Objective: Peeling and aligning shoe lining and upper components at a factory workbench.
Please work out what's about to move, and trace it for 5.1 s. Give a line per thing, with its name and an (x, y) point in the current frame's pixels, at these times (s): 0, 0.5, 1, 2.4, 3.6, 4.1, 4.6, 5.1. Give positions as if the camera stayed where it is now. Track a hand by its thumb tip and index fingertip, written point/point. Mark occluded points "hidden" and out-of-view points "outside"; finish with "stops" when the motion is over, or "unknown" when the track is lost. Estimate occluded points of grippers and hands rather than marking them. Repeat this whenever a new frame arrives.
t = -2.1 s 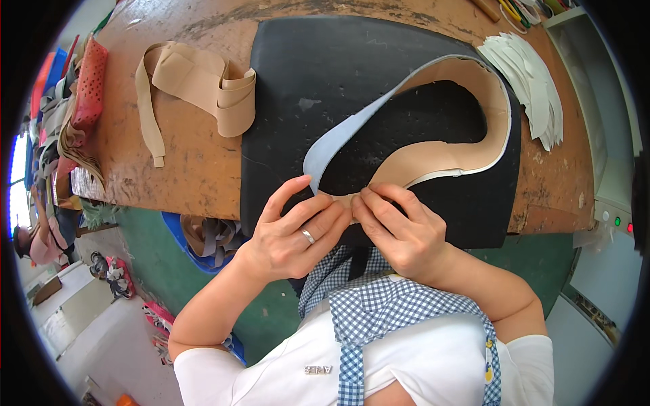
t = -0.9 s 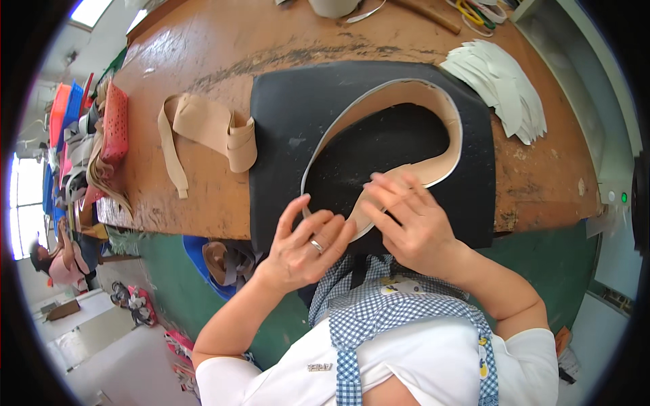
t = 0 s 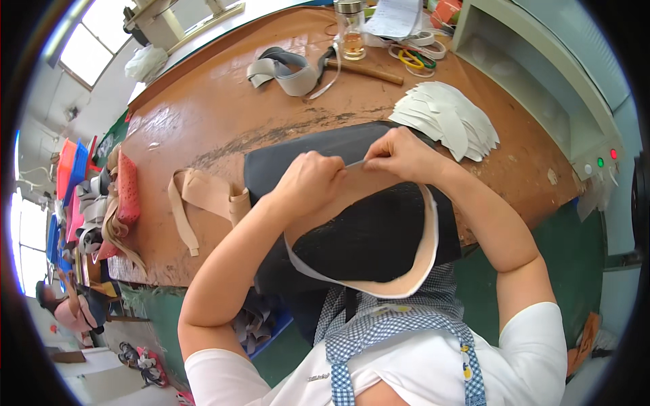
tan and light-blue shoe upper loop: (425, 244) (382, 207) (150, 274) hidden hidden hidden hidden hidden
cream and grey shoe upper loop: hidden hidden hidden hidden (329, 117) (361, 176) stops
cream and grey shoe upper loop: (284, 72) (284, 72) (284, 72) (337, 74) (301, 91) (318, 117) (198, 94) (223, 111)
left hand: (343, 175)/(336, 178) (269, 184)/(263, 181) (152, 322)/(156, 318) (325, 71)/(312, 63) (296, 78)/(287, 81) (335, 89)/(343, 81) (192, 74)/(201, 52) (360, 252)/(363, 212)
right hand: (372, 168)/(370, 165) (366, 137)/(357, 150) (389, 181)/(383, 180) (377, 150)/(367, 148) (337, 73)/(329, 87) (373, 99)/(355, 103) (531, 116)/(529, 114) (541, 119)/(539, 117)

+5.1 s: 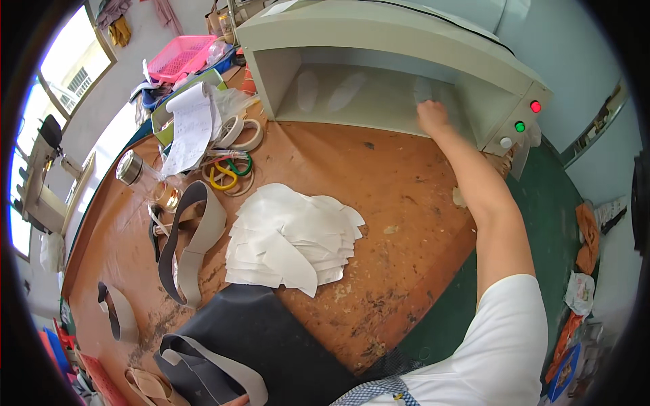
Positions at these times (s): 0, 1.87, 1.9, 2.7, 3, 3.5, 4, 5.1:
cream and grey shoe upper loop: (215, 370) (215, 370) (215, 370) (202, 362) (197, 365) (197, 366) (192, 360) (197, 363)
white shoe lining piece: hidden (298, 337) (302, 336) (271, 334) (266, 337) (258, 343) (233, 361) (271, 352)
left hand: outside/(243, 397) outside/(257, 396) outside/(266, 401) (220, 383)/(225, 370) (229, 390)/(232, 375) (235, 394)/(233, 377) (229, 397)/(223, 380) (222, 385)/(229, 371)
right hand: (422, 115)/(419, 113) (291, 378)/(278, 376) (293, 374)/(281, 375) (247, 393)/(231, 365) (239, 391)/(223, 368) (236, 393)/(223, 373) (227, 385)/(224, 373) (234, 382)/(228, 368)

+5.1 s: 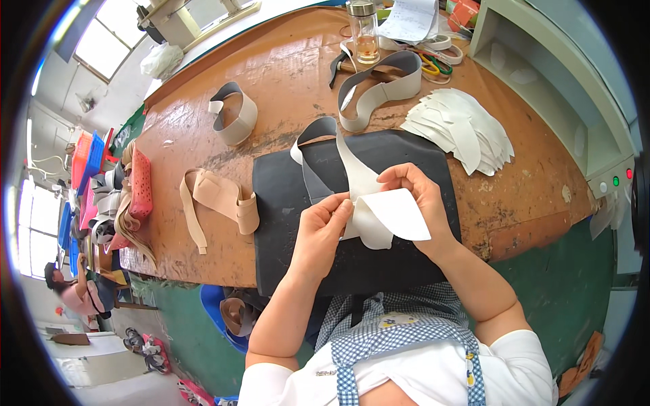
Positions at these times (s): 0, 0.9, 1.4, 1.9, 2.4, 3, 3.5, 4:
cream and grey shoe upper loop: (340, 167) (336, 169) (331, 172) (341, 177) (367, 159) (385, 172) (389, 176) (368, 189)
white shoe lining piece: (384, 215) (365, 204) (356, 212) (360, 223) (359, 190) (378, 221) (369, 233) (367, 245)
left hand: (348, 202)/(359, 197) (350, 224)/(351, 211) (351, 222)/(351, 212) (354, 238)/(354, 218) (336, 209)/(322, 207) (364, 221)/(347, 210) (340, 217)/(327, 197) (355, 251)/(355, 241)
right hand: (380, 197)/(381, 182) (367, 185)/(366, 175) (355, 192)/(356, 187) (366, 181)/(369, 172) (377, 219)/(368, 185) (391, 193)/(374, 199) (375, 208)/(369, 218) (364, 218)/(365, 226)

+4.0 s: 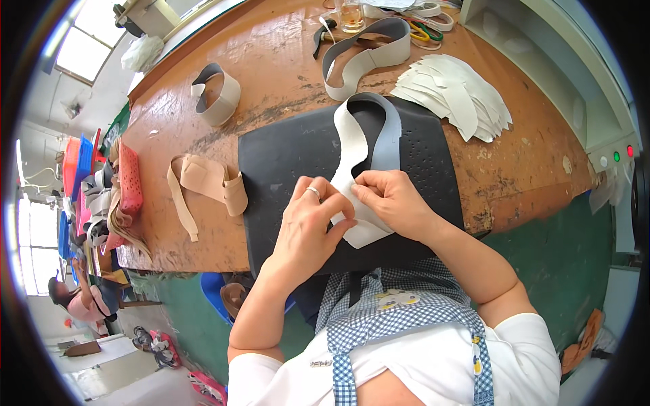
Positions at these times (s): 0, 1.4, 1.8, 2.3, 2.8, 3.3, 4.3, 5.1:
cream and grey shoe upper loop: (357, 157) (361, 141) (358, 140) (354, 142) (368, 154) (369, 150) (356, 128) (349, 116)
white shoe lining piece: (361, 218) (364, 200) (365, 194) (366, 202) (367, 207) (357, 204) (354, 152) (345, 161)
left hand: (348, 225)/(347, 214) (361, 181)/(352, 155) (350, 176)/(329, 154) (357, 193)/(347, 182) (365, 212)/(340, 171) (349, 198)/(323, 164) (317, 131)/(347, 136) (329, 167)/(339, 161)
right hand: (356, 189)/(358, 198) (364, 217)/(356, 197) (369, 204)/(361, 188) (372, 184)/(365, 192) (374, 169)/(358, 186) (365, 220)/(358, 207) (362, 141)/(367, 153) (350, 140)/(341, 153)

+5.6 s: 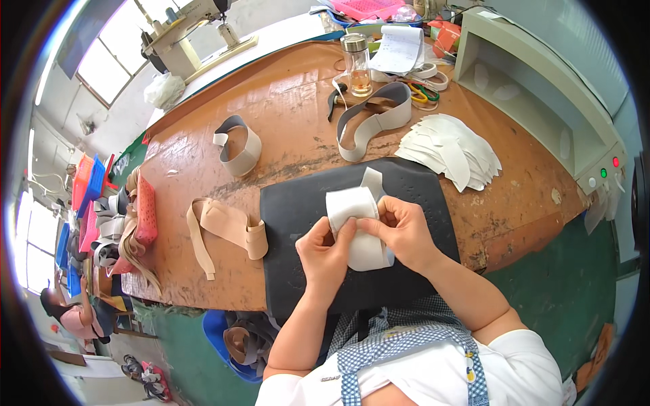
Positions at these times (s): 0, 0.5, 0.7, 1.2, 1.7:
cream and grey shoe upper loop: (371, 191) (345, 200) (349, 199) (356, 232) (321, 160)
white shoe lining piece: (356, 223) (347, 208) (346, 204) (320, 264) hidden
left hand: (351, 219)/(350, 217) (339, 203)/(336, 195) (334, 203)/(336, 195) (318, 243)/(325, 223) (329, 242)/(327, 213)
right hand: (362, 219)/(364, 221) (361, 208)/(359, 210) (370, 201)/(367, 212) (425, 291)/(412, 299) (326, 115)/(320, 119)

